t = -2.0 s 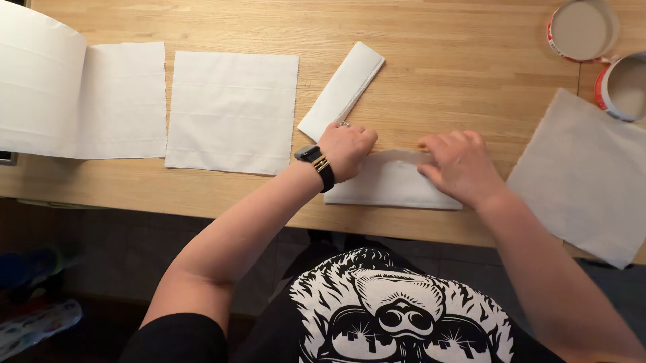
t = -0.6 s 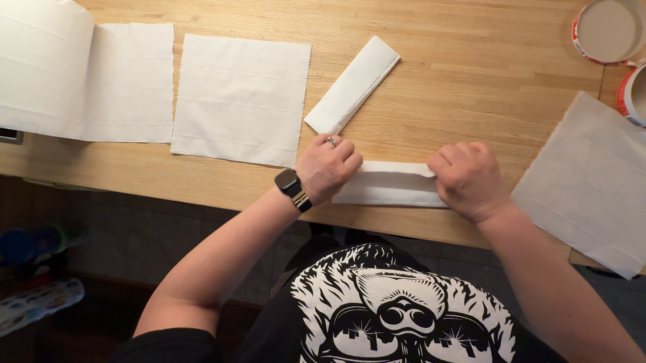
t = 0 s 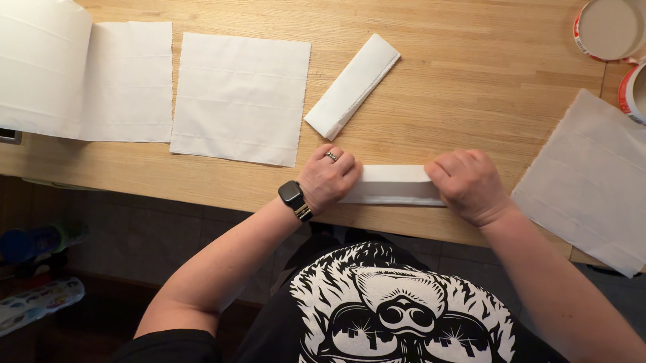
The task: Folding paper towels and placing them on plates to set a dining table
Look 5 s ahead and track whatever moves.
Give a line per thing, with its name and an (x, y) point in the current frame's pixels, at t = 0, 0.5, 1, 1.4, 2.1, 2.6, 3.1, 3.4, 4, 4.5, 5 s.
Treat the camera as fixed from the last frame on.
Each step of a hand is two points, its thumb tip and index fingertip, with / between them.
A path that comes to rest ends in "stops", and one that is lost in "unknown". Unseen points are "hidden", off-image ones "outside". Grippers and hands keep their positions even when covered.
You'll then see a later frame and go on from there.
white paper towel folded into a strip: (396, 186) (395, 185) (401, 186) (406, 184) (401, 183) (401, 177) (401, 160) (404, 153) (387, 161) (390, 154) (409, 152)
left hand: (358, 161)/(352, 170) (360, 167)/(353, 174) (350, 183)/(355, 173) (348, 188)/(356, 171) (347, 199)/(365, 175) (347, 199)/(364, 176) (354, 230)/(356, 205) (360, 226)/(384, 195) (368, 222)/(364, 214) (371, 200)/(362, 199) (375, 190)/(365, 185)
right hand: (444, 168)/(436, 172) (438, 173)/(435, 176) (456, 185)/(446, 169) (387, 221)/(380, 194) (430, 193)/(451, 156) (365, 220)/(370, 184) (364, 229)/(369, 197) (366, 230)/(381, 195) (377, 224)/(375, 213) (381, 209)/(387, 203) (387, 197)/(396, 197)

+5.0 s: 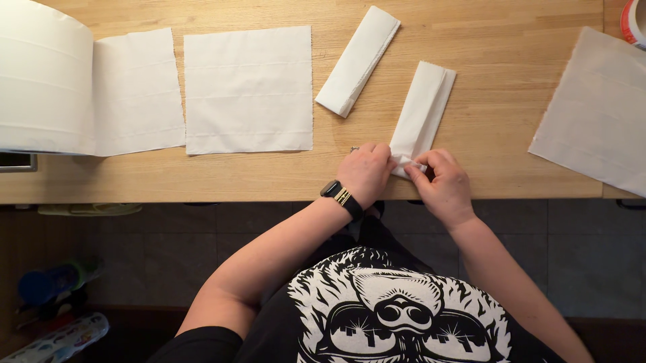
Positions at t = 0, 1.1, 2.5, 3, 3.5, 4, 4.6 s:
white paper towel folded into a strip: (422, 119) (421, 125) (423, 99) (415, 113) (424, 107) (420, 113) (436, 146)
left hand: (393, 163)/(382, 161) (394, 162)/(376, 161) (407, 153)/(414, 147) (405, 151)/(413, 144) (407, 153)/(415, 144) (407, 152)/(415, 145) (420, 196)/(417, 188)
right hand: (407, 167)/(416, 166) (416, 123)/(424, 89) (405, 135)/(403, 101) (411, 84)/(420, 46) (408, 123)/(406, 89) (404, 74)/(416, 33) (488, 120)/(482, 109)

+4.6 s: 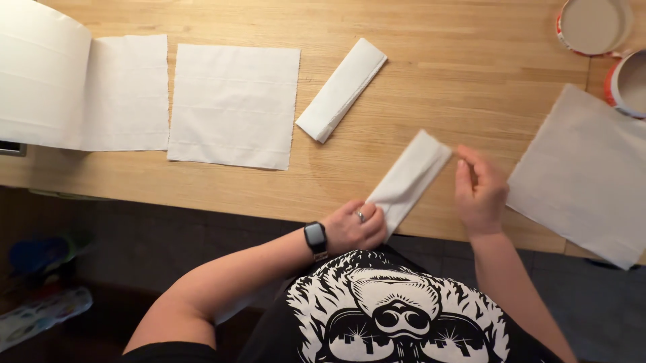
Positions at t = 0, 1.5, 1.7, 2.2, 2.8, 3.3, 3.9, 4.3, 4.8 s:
white paper towel folded into a strip: (407, 184) (338, 91) (340, 93) (363, 94) (371, 84) (373, 80) stops
white paper towel sheet: (583, 173) (583, 173) (583, 173) (583, 173) (583, 173) (496, 160) (440, 162) (431, 169) (429, 165)
folded white paper towel with visible seam: (341, 91) (341, 91) (343, 94) (364, 92) hidden hidden hidden hidden hidden
torn triangular paper towel scrap: hidden hidden hidden hidden hidden (639, 123) (580, 115) (576, 114) (577, 121)
left hand: (385, 231)/(384, 222) (309, 126)/(296, 123) (314, 127)/(297, 120) (339, 132)/(322, 125) (332, 129)/(313, 118) (414, 190)/(418, 167) (440, 207)/(438, 160) (471, 174)/(463, 122) (465, 177)/(459, 124)
right hand: (463, 163)/(458, 152) (359, 58)/(367, 45) (365, 60)/(370, 43) (385, 59)/(389, 45) (446, 103)/(460, 84) (407, 199)/(434, 167) (509, 136)/(526, 105) (506, 139)/(527, 105) (510, 144)/(539, 111)

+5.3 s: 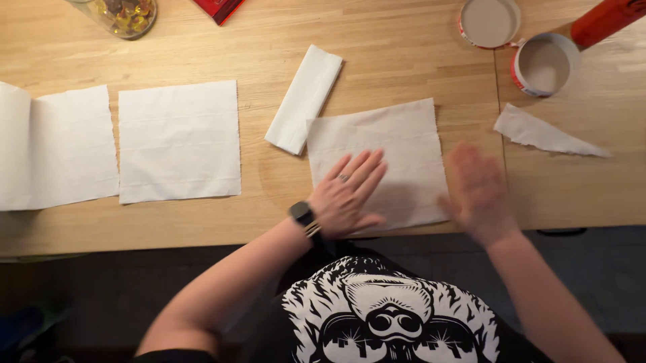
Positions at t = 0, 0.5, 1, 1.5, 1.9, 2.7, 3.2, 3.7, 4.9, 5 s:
white paper towel sheet: (378, 166) (381, 201) (395, 208) (395, 149) (389, 139) (389, 141) (389, 146) (393, 155) (390, 159) (391, 160)
left hand: (385, 227)/(385, 165) (332, 230)/(344, 222) (333, 216)/(344, 217) (335, 131)/(325, 132) (343, 123)/(335, 118) (404, 179)/(404, 172) (406, 189)/(405, 164) (391, 189)/(386, 195) (380, 175)/(361, 141) (371, 174)/(347, 141)
right hand: (438, 198)/(453, 157) (454, 242)/(424, 211) (472, 216)/(466, 206) (453, 116)/(462, 130) (439, 96)/(444, 75) (409, 98)/(410, 96) (409, 160)/(405, 150) (404, 179)/(403, 170) (396, 175)/(400, 137) (409, 170)/(414, 132)

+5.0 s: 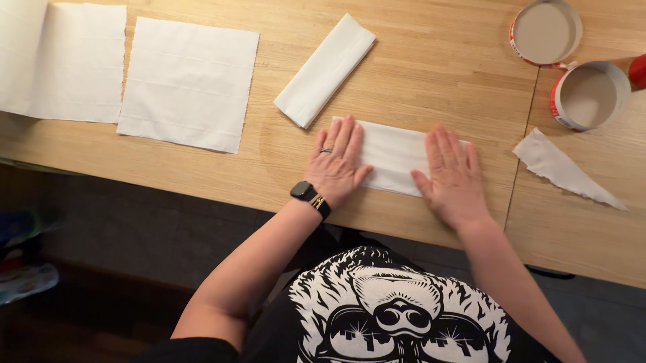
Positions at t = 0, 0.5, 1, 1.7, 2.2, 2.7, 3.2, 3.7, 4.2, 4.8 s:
white paper towel sheet: (397, 158) (398, 158) (395, 177) (419, 138) (397, 144) stops
left hand: (373, 167)/(359, 126) (382, 166)/(376, 125) (367, 238)/(381, 186) (376, 134)/(377, 132) (355, 159)/(352, 158) (357, 149)/(348, 146) (358, 144)/(346, 142) (351, 147)/(339, 142) (409, 191)/(410, 159) (393, 200)/(362, 147)
right hand: (413, 173)/(429, 135) (405, 176)/(419, 135) (393, 241)/(403, 192) (463, 139)/(455, 132) (439, 171)/(433, 165) (438, 160)/(442, 157) (439, 157)/(444, 155) (437, 161)/(445, 155) (440, 162)/(456, 150) (453, 146)/(473, 143)

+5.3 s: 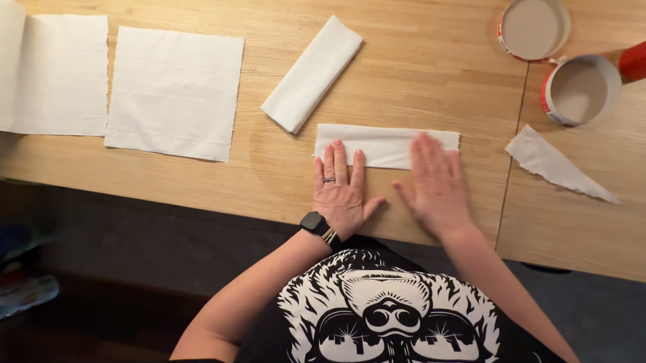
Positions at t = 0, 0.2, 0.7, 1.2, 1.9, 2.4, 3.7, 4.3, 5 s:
white paper towel folded into a strip: (312, 75) (312, 75) (312, 75) (312, 75) (312, 75) (312, 75) (312, 75) (312, 75) (327, 65)
white paper towel sheet: (387, 147) (389, 146) (389, 145) (389, 145) (391, 149) (385, 152) (406, 164) (407, 161) (406, 153)
left hand: (384, 198)/(359, 151) (386, 199)/(360, 150) (416, 179)/(403, 137) (375, 163)/(344, 124) (397, 201)/(392, 151) (381, 223)/(398, 182) (377, 209)/(371, 208) (379, 199)/(368, 200) (313, 87)/(289, 62)
right hand: (392, 184)/(411, 142) (409, 180)/(443, 143) (378, 184)/(375, 151) (408, 164)/(431, 127) (407, 188)/(445, 158) (401, 228)/(412, 191) (403, 211)/(416, 214) (380, 238)/(391, 196) (368, 248)/(384, 191)

